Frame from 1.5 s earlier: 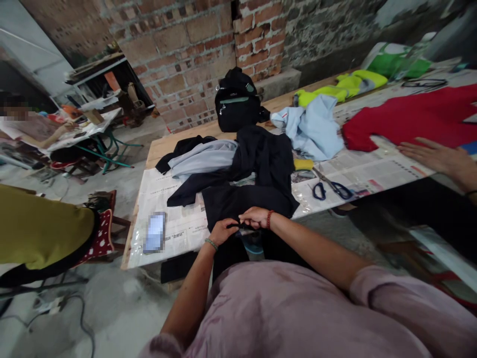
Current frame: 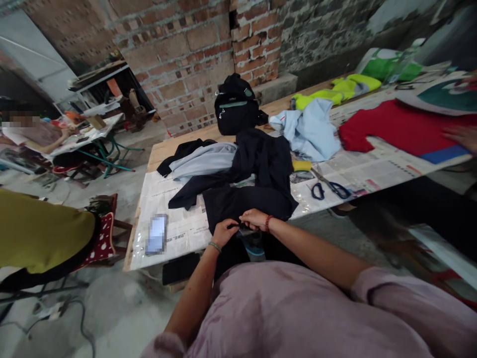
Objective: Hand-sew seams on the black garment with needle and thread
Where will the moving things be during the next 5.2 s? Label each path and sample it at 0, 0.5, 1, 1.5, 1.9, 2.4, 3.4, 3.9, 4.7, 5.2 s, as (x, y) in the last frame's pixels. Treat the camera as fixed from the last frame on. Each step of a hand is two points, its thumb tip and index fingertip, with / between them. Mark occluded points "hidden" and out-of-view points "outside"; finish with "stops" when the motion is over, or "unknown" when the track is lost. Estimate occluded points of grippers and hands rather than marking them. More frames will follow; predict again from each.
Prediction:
sewing needle with white thread: (240, 221) (242, 218) (244, 219) (246, 218) (246, 212) (244, 232) (243, 219) (250, 208) (241, 229) (242, 231)
right hand: (239, 217)/(242, 221) (240, 213)/(241, 221) (246, 219)/(244, 216) (247, 218)/(247, 218) (249, 208)/(246, 208) (246, 236)/(247, 239) (248, 216)/(246, 217) (254, 210)/(250, 208) (240, 231)/(243, 234) (243, 234)/(245, 235)

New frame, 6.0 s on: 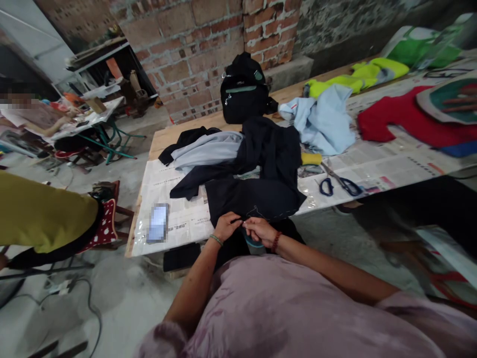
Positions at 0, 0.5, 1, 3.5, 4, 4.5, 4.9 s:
sewing needle with white thread: (244, 222) (242, 226) (267, 240) hidden hidden (384, 219) (275, 225)
left hand: (241, 221)/(243, 221) (239, 218)/(241, 217) (240, 218)/(241, 217) (230, 223)/(238, 211) (221, 227)/(225, 218) (218, 222)/(224, 211) (220, 222)/(226, 213)
right hand: (244, 225)/(245, 226) (243, 232)/(244, 234) (271, 241)/(268, 244) unknown

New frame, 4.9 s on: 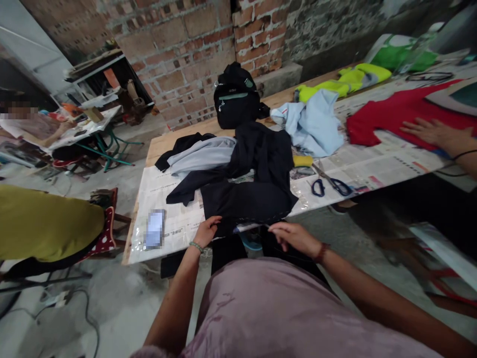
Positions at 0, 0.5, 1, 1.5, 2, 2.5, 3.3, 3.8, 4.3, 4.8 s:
sewing needle with white thread: (268, 228) (240, 218) (240, 218) (240, 223) (239, 223) (239, 222) (237, 220) (238, 220) (238, 201) (234, 218)
left hand: (215, 227)/(222, 217) (225, 226)/(226, 214) (233, 225)/(231, 220) (231, 223)/(231, 221) (231, 223)/(231, 220) (232, 223)/(231, 220) (234, 223)/(237, 221) stops
right hand: (275, 230)/(270, 231) (242, 220)/(237, 222) (243, 220)/(238, 221) (243, 225)/(239, 226) (243, 225)/(238, 226) (242, 223)/(239, 225) (240, 223)/(238, 225) (239, 222)/(239, 226) (240, 206)/(237, 204) (234, 219)/(233, 220)

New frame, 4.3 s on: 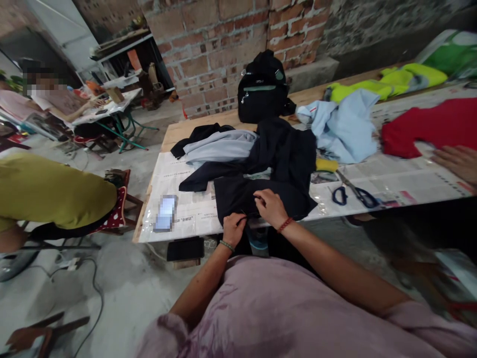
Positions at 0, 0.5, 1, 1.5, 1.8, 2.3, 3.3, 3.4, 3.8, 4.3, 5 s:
sewing needle with white thread: (254, 196) (246, 213) (246, 212) (245, 212) (247, 210) (262, 196) (354, 122) (362, 120) outside (455, 102) (257, 212)
left hand: (245, 220)/(248, 217) (244, 221)/(248, 217) (244, 221)/(248, 217) (244, 220)/(248, 217) (245, 219)/(248, 217) (246, 224)/(249, 222) (245, 221)/(249, 219) (245, 221)/(249, 219) (246, 222)/(249, 219) (246, 221)/(250, 219) (236, 222)/(241, 218)
right hand: (256, 201)/(252, 199) (247, 214)/(246, 215) (247, 211)/(246, 212) (246, 212)/(246, 211) (247, 210)/(249, 210) (258, 194)/(261, 194) (351, 122)/(359, 122) (357, 121)/(365, 120) (451, 101)/(473, 92) (422, 114)/(451, 91) (257, 215)/(255, 217)

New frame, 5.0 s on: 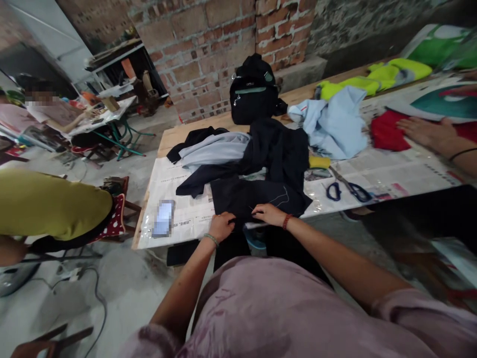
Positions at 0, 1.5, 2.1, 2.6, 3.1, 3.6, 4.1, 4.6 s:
left hand: (232, 223)/(238, 219) (242, 221)/(243, 218) stops

